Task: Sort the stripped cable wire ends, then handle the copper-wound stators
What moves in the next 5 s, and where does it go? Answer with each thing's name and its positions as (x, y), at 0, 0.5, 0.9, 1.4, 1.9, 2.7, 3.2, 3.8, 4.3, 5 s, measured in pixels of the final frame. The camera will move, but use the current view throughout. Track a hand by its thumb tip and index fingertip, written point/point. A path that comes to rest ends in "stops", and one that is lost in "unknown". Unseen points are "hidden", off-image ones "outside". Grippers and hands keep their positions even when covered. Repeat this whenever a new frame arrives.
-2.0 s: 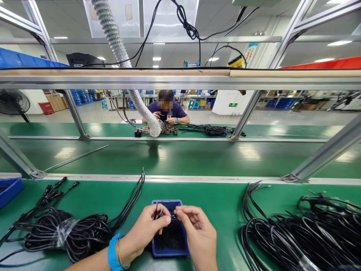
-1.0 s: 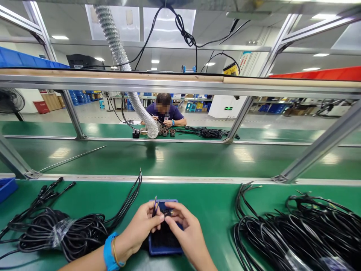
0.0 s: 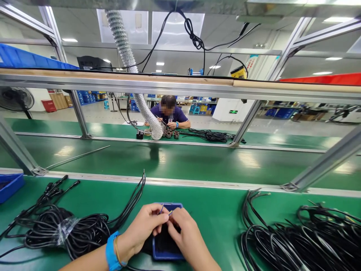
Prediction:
black cables with stripped ends: (164, 213) (164, 214) (164, 215) (166, 214) (167, 218) stops
left hand: (172, 216)/(168, 220) (171, 216)/(166, 221) (172, 217)/(167, 221) (172, 213)/(169, 220) (174, 220)/(169, 227) (176, 220)/(170, 223) (176, 223)/(171, 228) stops
right hand: (170, 219)/(167, 226) (181, 213)/(178, 219) (178, 213)/(175, 220) (179, 214)/(176, 220) (184, 212)/(182, 222) (181, 214)/(178, 218) (180, 216)/(176, 222) (176, 217)/(172, 215) (187, 210)/(182, 210) (184, 219)/(175, 218)

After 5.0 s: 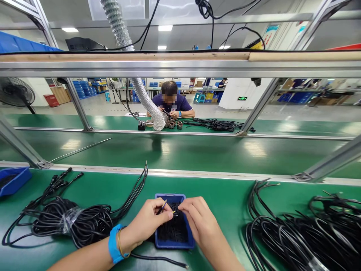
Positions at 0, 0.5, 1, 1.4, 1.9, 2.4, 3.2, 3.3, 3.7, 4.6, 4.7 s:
black cables with stripped ends: (167, 210) (173, 212) (177, 222) (157, 211) (166, 213) stops
left hand: (176, 214)/(172, 219) (176, 218)/(171, 216) (177, 222)/(166, 219) (163, 203)/(161, 202) (169, 213)/(167, 214) (170, 211)/(167, 213) (175, 212)/(169, 215) (175, 211)/(167, 215) (175, 214)/(168, 218) (172, 215)/(169, 218) (172, 215)/(169, 218)
right hand: (185, 210)/(176, 209) (176, 216)/(169, 211) (172, 222)/(170, 218) (167, 224)/(164, 215) (170, 211)/(167, 217) (181, 207)/(174, 211) (173, 212)/(169, 216) (173, 212)/(170, 215) (180, 207)/(176, 212) stops

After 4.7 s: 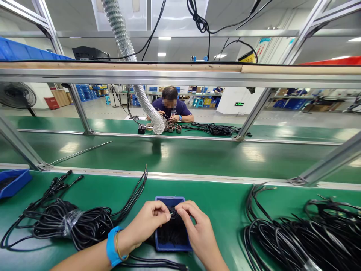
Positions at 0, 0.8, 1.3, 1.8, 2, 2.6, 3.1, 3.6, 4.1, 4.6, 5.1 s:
black cables with stripped ends: (170, 214) (168, 215) (154, 260) stops
black cables with stripped ends: (141, 185) (141, 185) (141, 185) (146, 186) (144, 181) (171, 202) (165, 201) (170, 206) (172, 210) stops
left hand: (172, 217)/(170, 220) (168, 218)/(168, 211) (163, 226)/(162, 217) (148, 192)/(145, 190) (153, 185)/(150, 187) (176, 221)/(172, 214) (175, 208)/(168, 212) (181, 213)/(178, 214) (178, 218)/(173, 220) (178, 221)/(174, 223) (180, 213)/(172, 220)
right hand: (179, 208)/(175, 213) (176, 214)/(172, 216) (171, 237)/(172, 242) (171, 228)/(167, 233) (174, 218)/(169, 218) (170, 211)/(169, 214) (175, 210)/(174, 217) (191, 209)/(186, 213) (189, 211)/(186, 217) (187, 212)/(185, 218) (187, 212)/(183, 209)

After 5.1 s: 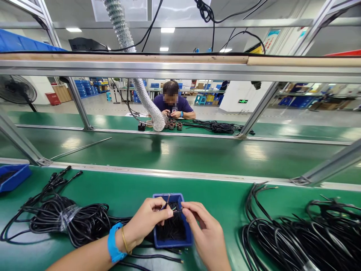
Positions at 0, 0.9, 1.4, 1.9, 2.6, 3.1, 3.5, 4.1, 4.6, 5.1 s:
black cables with stripped ends: (168, 208) (167, 209) (168, 210) (165, 210) (161, 206) (166, 206) (165, 205) (166, 206) (166, 205) (168, 209)
left hand: (176, 211)/(168, 218) (178, 217)/(173, 221) (177, 218)/(173, 222) (175, 217)/(169, 216) (167, 221)/(162, 210) (172, 215)/(168, 216) (167, 212)/(165, 212) (169, 214)/(167, 214) (172, 212)/(167, 212) (174, 216)/(168, 220)
right hand: (184, 210)/(179, 208) (186, 210)/(180, 208) (182, 213)/(176, 210) (174, 214)/(171, 214) (176, 206)/(163, 222) (168, 210)/(165, 216) (174, 208)/(169, 204) (178, 208)/(177, 205) (178, 209)/(175, 206) (179, 208)/(179, 205)

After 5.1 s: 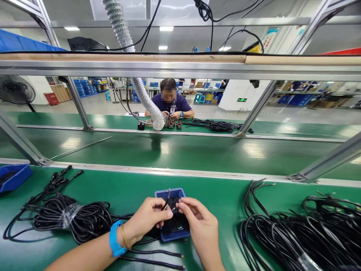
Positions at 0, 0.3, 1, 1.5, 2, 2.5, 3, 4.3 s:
left hand: (175, 213)/(168, 216) (174, 214)/(168, 218) (176, 215)/(171, 216) (174, 214)/(170, 215) (173, 215)/(166, 210) (178, 227)/(176, 235) (172, 210)/(166, 204) (173, 208)/(168, 209)
right hand: (179, 204)/(180, 202) (178, 205)/(179, 204) (175, 208)/(174, 209) (176, 205)/(173, 207) (173, 210)/(171, 207) (172, 212)/(170, 216) (175, 206)/(169, 206) (178, 206)/(181, 208)

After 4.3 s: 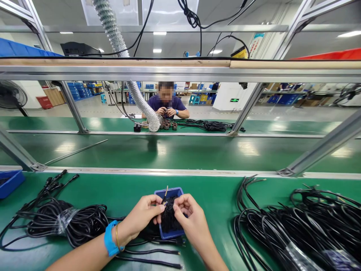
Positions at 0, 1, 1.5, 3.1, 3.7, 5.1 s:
black cables with stripped ends: (164, 202) (164, 205) (165, 207) (163, 203) (164, 207) (171, 198)
left hand: (169, 206)/(164, 208) (168, 213)/(165, 215) (167, 217)/(166, 215) (167, 214)/(164, 212) (168, 216)/(163, 217) (176, 199)/(173, 201)
right hand: (173, 204)/(177, 207) (173, 212)/(177, 214) (171, 216)/(172, 217) unknown

